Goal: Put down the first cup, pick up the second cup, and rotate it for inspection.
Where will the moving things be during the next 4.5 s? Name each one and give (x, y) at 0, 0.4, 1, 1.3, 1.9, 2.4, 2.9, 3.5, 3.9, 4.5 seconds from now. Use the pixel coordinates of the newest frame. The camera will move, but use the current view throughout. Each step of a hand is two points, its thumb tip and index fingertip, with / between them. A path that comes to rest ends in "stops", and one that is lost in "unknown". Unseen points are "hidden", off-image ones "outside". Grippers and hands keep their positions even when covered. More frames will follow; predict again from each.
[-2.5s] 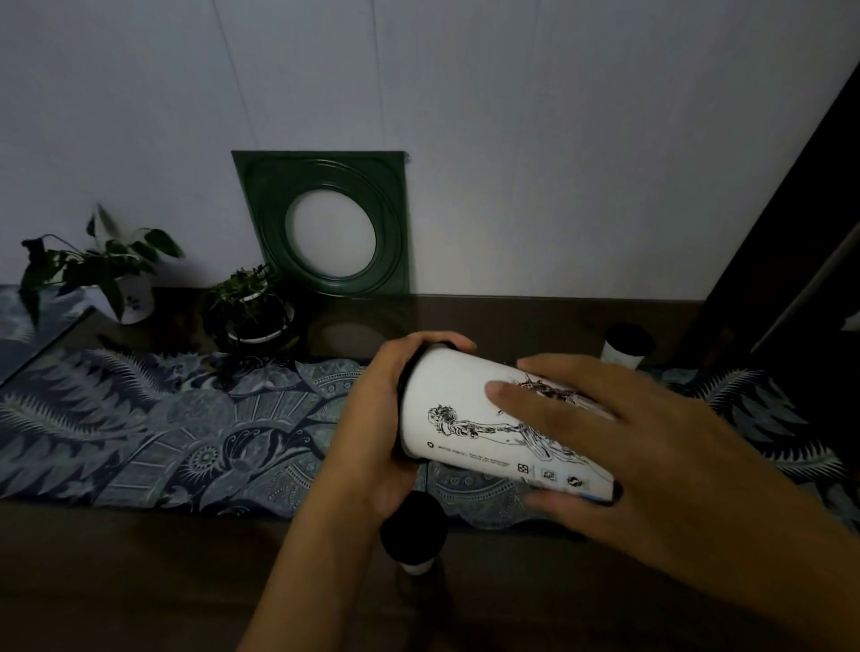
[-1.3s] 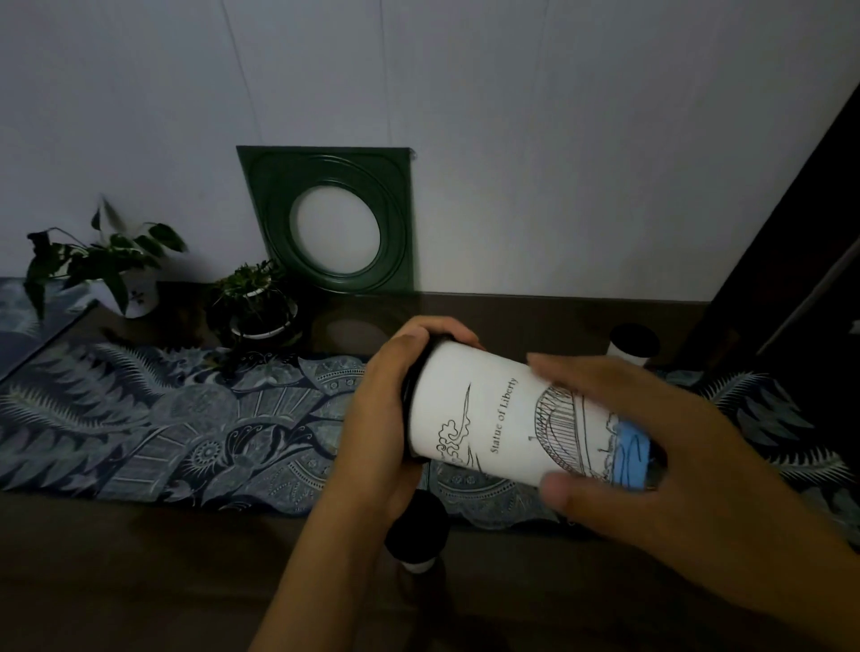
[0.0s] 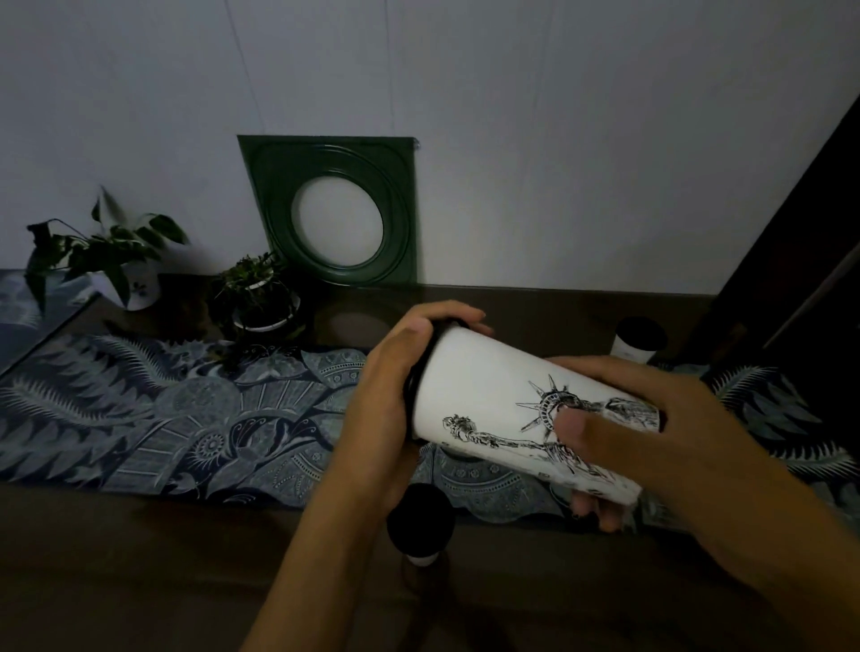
white printed paper cup with black lid: (527, 413) (520, 425) (522, 438) (534, 429) (529, 435) (522, 437) (536, 441) (535, 434) (527, 430) (550, 390)
left hand: (424, 320)/(475, 321) (429, 324)/(477, 330) (430, 336)/(480, 346) (419, 334)/(476, 331) (437, 333)/(484, 340) (428, 337)/(481, 348) (421, 331)/(480, 326) (442, 330)/(487, 317) (444, 331)/(493, 329) (449, 339)/(501, 351)
right hand: (545, 430)/(535, 354) (531, 503)/(526, 354) (538, 544)/(516, 380) (561, 503)/(551, 371) (536, 521)/(535, 381) (540, 536)/(522, 380) (584, 473)/(531, 405) (546, 467)/(547, 384) (541, 527)/(536, 376) (571, 367)/(610, 288)

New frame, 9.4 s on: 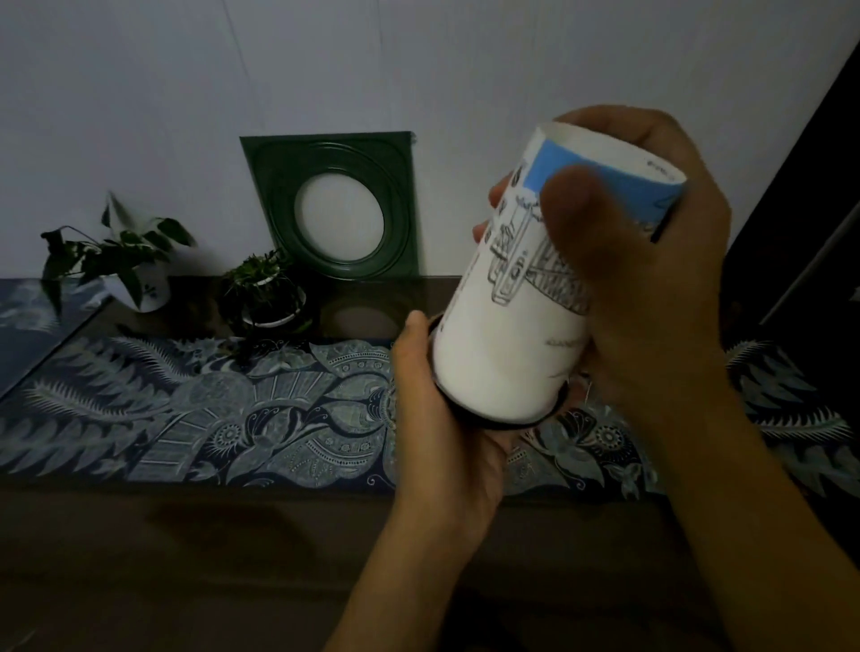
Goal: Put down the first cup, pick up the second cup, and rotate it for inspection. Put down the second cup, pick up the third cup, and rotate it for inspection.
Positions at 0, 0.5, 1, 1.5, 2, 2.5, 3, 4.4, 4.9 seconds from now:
white printed paper cup with black lid: hidden hidden (505, 302) (504, 295) (513, 303) (522, 310) (543, 315) (564, 512) (571, 508)

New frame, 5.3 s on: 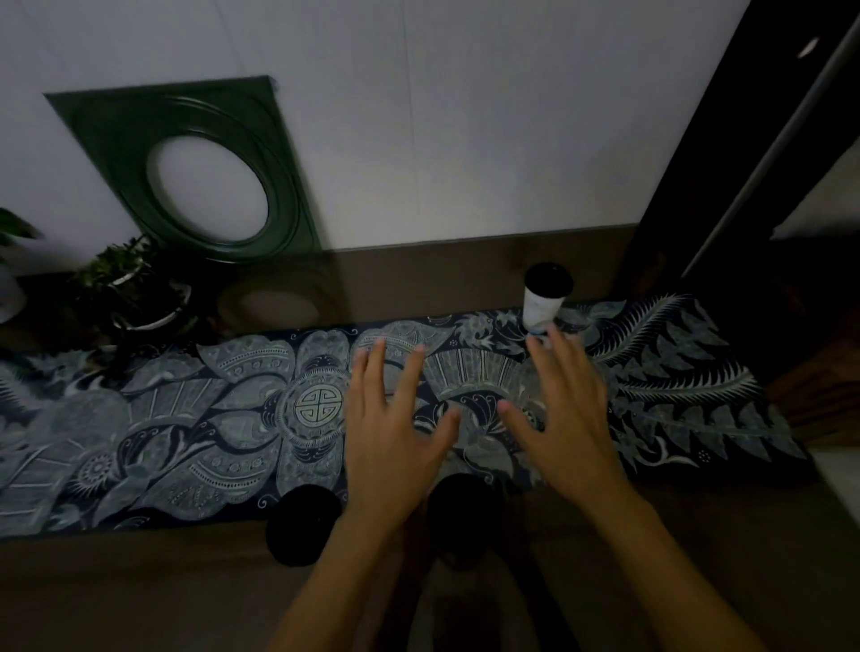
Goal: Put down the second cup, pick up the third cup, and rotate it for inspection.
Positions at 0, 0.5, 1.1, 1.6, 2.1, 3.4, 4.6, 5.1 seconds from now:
white printed paper cup with black lid: (544, 296) (544, 296) (555, 292) (559, 278) (666, 287) (834, 376) outside (816, 382)
left hand: (453, 405)/(415, 349) (560, 313)/(522, 265) (576, 283)/(563, 251) (559, 249)/(541, 244) (575, 238)/(598, 231) (649, 262)/(696, 241) (696, 258)/(714, 244) (691, 252)/(715, 252)
right hand: (501, 399)/(533, 333) (602, 311)/(634, 262) (537, 310)/(550, 292) (550, 312)/(554, 284) (674, 350)/(666, 246) outside/(813, 307) outside/(821, 354) (837, 512)/(813, 301)

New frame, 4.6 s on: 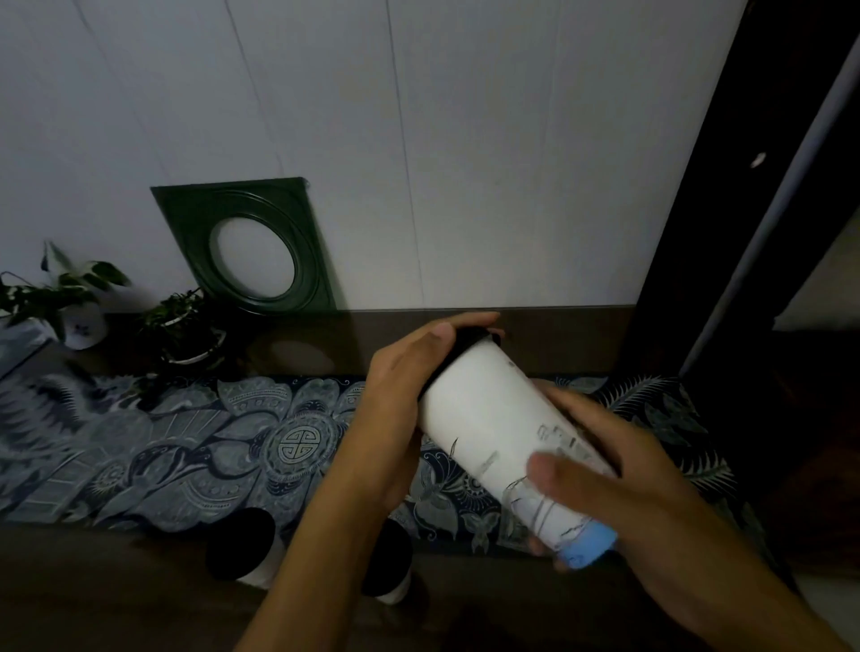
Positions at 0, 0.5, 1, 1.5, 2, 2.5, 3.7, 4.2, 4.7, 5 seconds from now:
white printed paper cup with black lid: (512, 445) (511, 428) (519, 425) (522, 435) (523, 444) (520, 419) (544, 349) (559, 344) (559, 384) (560, 356)
left hand: (443, 329)/(487, 322) (460, 326)/(497, 327) (454, 317)/(495, 318) (442, 322)/(485, 312) (452, 321)/(492, 314) (434, 318)/(479, 331) (454, 362)/(503, 356) (475, 354)/(544, 357) (515, 377)/(600, 421) (469, 360)/(530, 360)
right hand: (534, 514)/(499, 403) (499, 528)/(516, 367) (527, 481)/(530, 359) (681, 489)/(541, 428) (517, 488)/(504, 378) (510, 509)/(526, 378) (527, 281)/(575, 238) (533, 279)/(585, 246) (549, 346)/(527, 280) (549, 305)/(590, 264)

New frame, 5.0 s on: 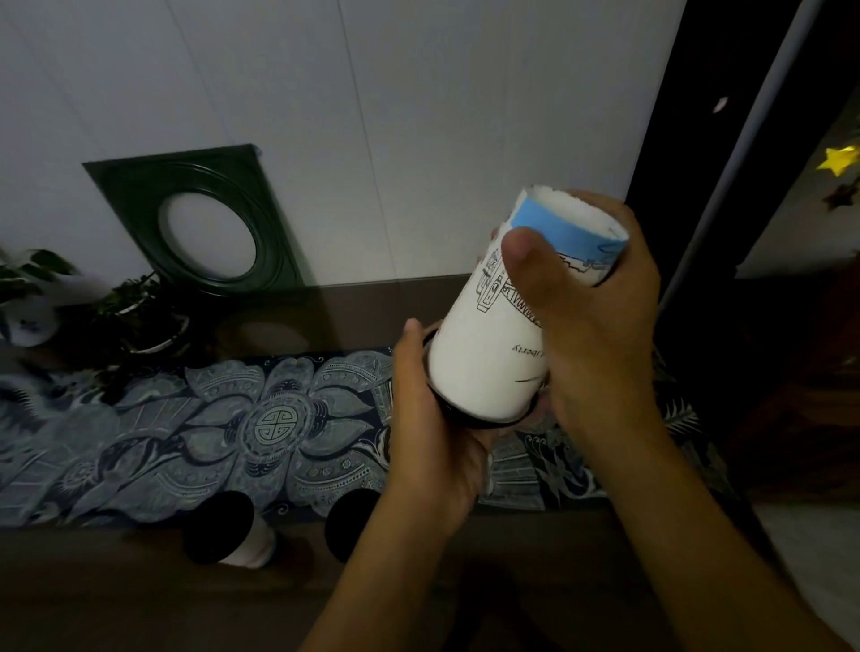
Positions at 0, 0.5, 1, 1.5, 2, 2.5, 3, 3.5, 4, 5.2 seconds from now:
white printed paper cup with black lid: (517, 309) (525, 331) (523, 326) (541, 311) (550, 328) (561, 350) (576, 366) (562, 368) (564, 417) (525, 531)
left hand: (427, 321)/(491, 317) (461, 321)/(547, 353) (451, 327)/(530, 346) (440, 321)/(490, 316) (459, 334)/(537, 342) (471, 344)/(564, 369) (476, 363)/(572, 387) (485, 383)/(510, 367) (496, 419)/(528, 402) (492, 515)/(503, 521)
right hand: (496, 250)/(542, 207) (531, 267)/(511, 210) (544, 254)/(530, 203) (552, 219)/(573, 206) (565, 232)/(589, 205) (609, 267)/(583, 211) (613, 312)/(596, 237) (578, 353)/(654, 258) (591, 454)/(603, 383) (559, 515)/(544, 519)

